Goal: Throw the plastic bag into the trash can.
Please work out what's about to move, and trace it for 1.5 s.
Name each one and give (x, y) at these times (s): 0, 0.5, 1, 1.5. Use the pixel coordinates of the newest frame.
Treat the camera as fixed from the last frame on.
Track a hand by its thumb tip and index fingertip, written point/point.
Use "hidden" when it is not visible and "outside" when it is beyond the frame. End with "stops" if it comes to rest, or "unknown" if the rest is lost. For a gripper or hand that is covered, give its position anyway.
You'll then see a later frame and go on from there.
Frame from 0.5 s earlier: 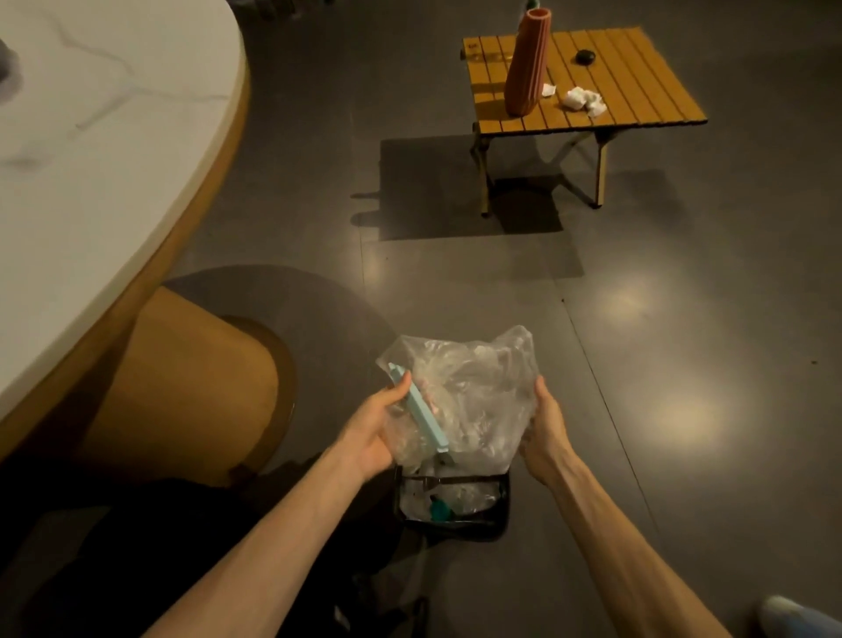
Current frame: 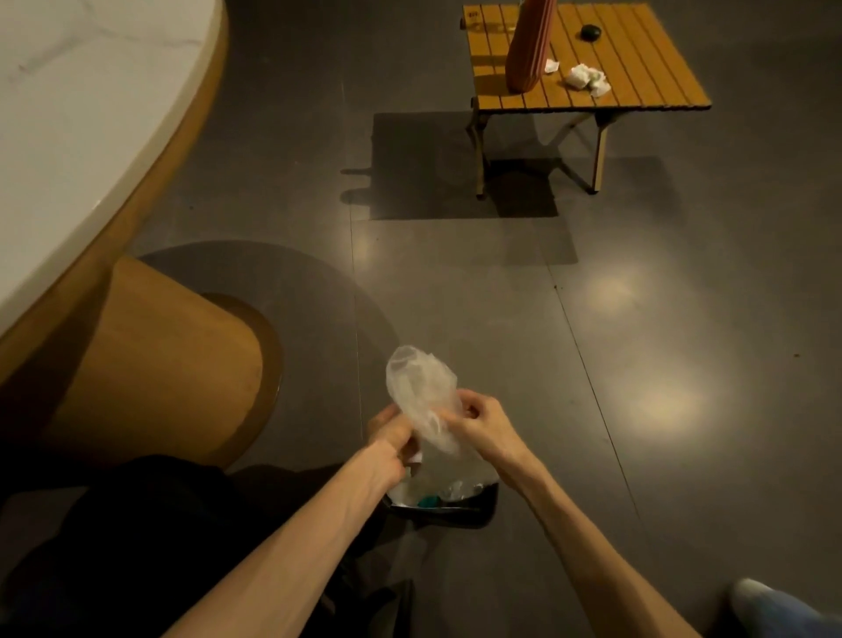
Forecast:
clear plastic bag: (432, 414) (429, 464) (432, 469) (425, 473)
left hand: (432, 413)/(426, 407) (377, 414)/(370, 408) (414, 480)/(416, 449) (410, 477)/(422, 452)
right hand: (427, 409)/(443, 409) (442, 452)/(441, 436) (467, 464)/(473, 451) (456, 467)/(457, 444)

